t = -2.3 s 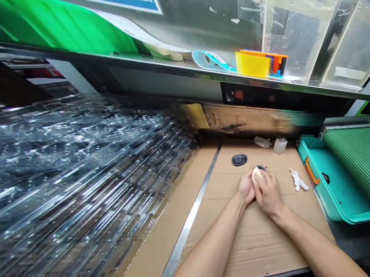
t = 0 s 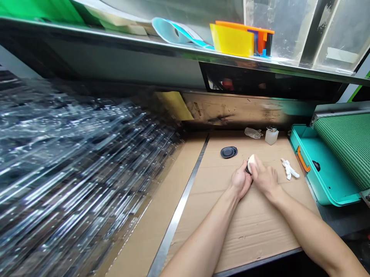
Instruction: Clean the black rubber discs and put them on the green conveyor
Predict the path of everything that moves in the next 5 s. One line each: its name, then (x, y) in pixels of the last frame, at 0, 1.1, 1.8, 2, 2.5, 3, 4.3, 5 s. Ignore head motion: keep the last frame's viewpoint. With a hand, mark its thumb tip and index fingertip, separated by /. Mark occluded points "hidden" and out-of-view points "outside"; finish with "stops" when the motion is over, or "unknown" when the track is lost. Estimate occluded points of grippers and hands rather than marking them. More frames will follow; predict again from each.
cream half-round sponge: (251, 162) (275, 157) stops
twisted white cloth: (290, 169) (288, 166) (250, 171) (252, 162) (255, 157) (255, 166) (252, 162) (256, 163)
left hand: (246, 159)/(256, 156) (241, 158)/(247, 155) (247, 158)/(256, 156) stops
right hand: (253, 164)/(257, 154) (288, 162)/(289, 160) (250, 171)/(248, 171) (254, 166)/(252, 167) (255, 162)/(254, 164) (255, 169)/(255, 170) (252, 166)/(252, 168) (255, 168)/(255, 169)

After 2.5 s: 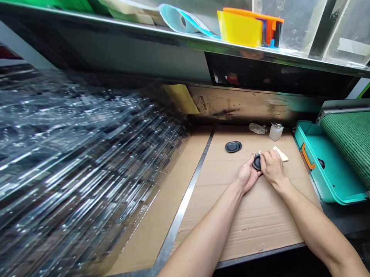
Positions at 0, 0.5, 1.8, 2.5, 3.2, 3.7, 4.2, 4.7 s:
black rubber disc: (257, 162) (257, 162) (256, 160) (257, 161) (252, 161) (249, 158) (245, 155) (245, 155)
twisted white cloth: (260, 153) (259, 163) (256, 158) (260, 159) (272, 156) (267, 168) (270, 173) (270, 173)
left hand: (253, 156)/(261, 155) (252, 155)/(262, 155) (252, 156)/(261, 154) (251, 156)/(262, 153) (245, 155)/(255, 153) (243, 153)/(250, 151) (234, 149)/(249, 149) (233, 149)/(250, 150)
right hand: (260, 158)/(258, 160) (258, 165)/(259, 167) (256, 162)/(256, 164) (259, 165)/(259, 166) (273, 157)/(272, 158) (263, 167)/(263, 169) (273, 156)/(274, 155) (275, 158)/(276, 153)

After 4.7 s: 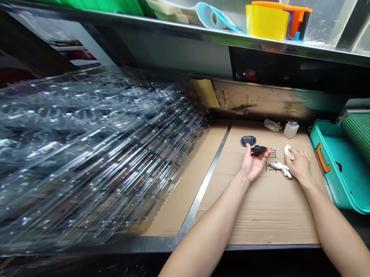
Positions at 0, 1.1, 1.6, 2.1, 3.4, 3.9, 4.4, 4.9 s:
black rubber disc: (258, 149) (267, 155) (267, 154) (264, 154) (234, 178) stops
black rubber disc: (339, 167) (339, 167) (339, 167) (339, 167) (339, 167) (325, 158) (308, 148) (267, 158)
cream half-round sponge: (288, 152) (288, 152) (288, 152) (289, 152) (296, 154) (296, 153) (295, 152) (294, 150)
left hand: (248, 143)/(264, 145) (278, 160)/(261, 138) (279, 160)/(262, 138) (262, 146)/(263, 143) unknown

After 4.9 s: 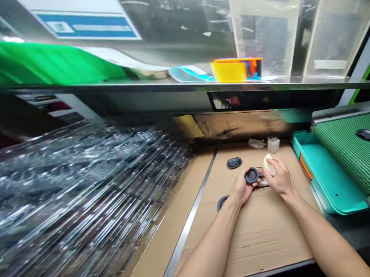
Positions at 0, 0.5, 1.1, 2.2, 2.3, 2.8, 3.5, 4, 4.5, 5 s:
cream half-round sponge: (269, 165) (251, 177) (252, 171) (262, 165) (264, 166) (255, 176) (261, 169) (281, 163) stops
twisted white cloth: (263, 182) (263, 182) (263, 182) (263, 182) (263, 182) (263, 182) (263, 182) (263, 182) (267, 171) (259, 175)
left hand: (251, 167)/(255, 170) (249, 167)/(257, 166) (249, 168)/(257, 166) (247, 168)/(256, 168) (246, 167)/(255, 167) (248, 166)/(256, 164) (250, 167)/(257, 167) (246, 167)/(256, 166) (245, 167)/(252, 164) (254, 167)/(261, 165)
right hand: (266, 168)/(265, 160) (252, 181)/(251, 171) (252, 178)/(250, 171) (261, 171)/(261, 163) (263, 169)/(265, 158) (254, 184)/(252, 170) (261, 177)/(259, 162) (280, 165)/(283, 158) (268, 173)/(266, 170) (258, 174)/(258, 173)

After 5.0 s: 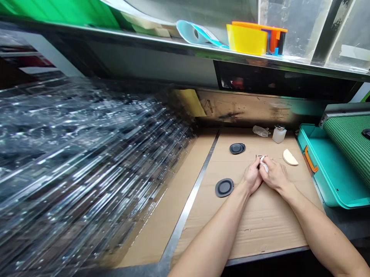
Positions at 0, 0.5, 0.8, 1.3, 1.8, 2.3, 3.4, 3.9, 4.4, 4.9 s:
cream half-round sponge: (290, 158) (290, 158) (290, 158) (290, 158) (290, 158) (278, 153) (281, 156) (282, 157) (285, 157) (285, 157)
twisted white cloth: (264, 164) (271, 159) (269, 161) (270, 173) (272, 185) (270, 182) (270, 182) (270, 182) (270, 186) (269, 160)
left hand: (260, 155)/(267, 155) (263, 157)/(269, 155) (261, 157)/(268, 156) (261, 157)/(268, 157) (250, 155)/(259, 154) (251, 156)/(258, 153) (248, 153)/(256, 151) (245, 153)/(261, 154) (244, 150)/(259, 153) (252, 151)/(265, 160)
right hand: (263, 163)/(263, 161) (269, 163)/(269, 162) (267, 164)/(267, 164) (265, 167)/(266, 167) (268, 168)/(272, 175) (278, 158)/(277, 150) (279, 160)/(280, 155) (278, 159)/(280, 155) (266, 167)/(273, 172) (269, 161)/(268, 159)

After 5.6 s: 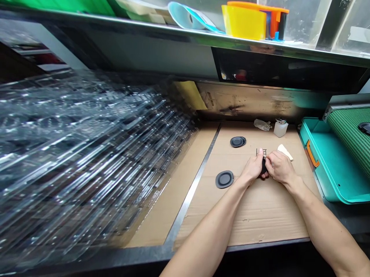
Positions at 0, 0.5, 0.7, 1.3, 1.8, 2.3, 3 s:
black rubber disc: (264, 165) (266, 164) (261, 164) (248, 155) (257, 158) (261, 160) (248, 154)
twisted white cloth: (274, 167) (278, 177) (275, 173) (274, 154) (269, 151) (263, 163) (271, 182)
left hand: (262, 147)/(270, 167) (268, 150)/(269, 171) (258, 145)/(267, 163) (242, 149)/(255, 148) (252, 149)/(265, 152) (256, 147)/(267, 156) (240, 147)/(253, 147)
right hand: (267, 158)/(267, 163) (270, 159)/(271, 164) (271, 160)/(271, 164) (274, 155)/(272, 156) (270, 152)/(268, 151) (263, 162)/(261, 165) (262, 167)/(266, 174)

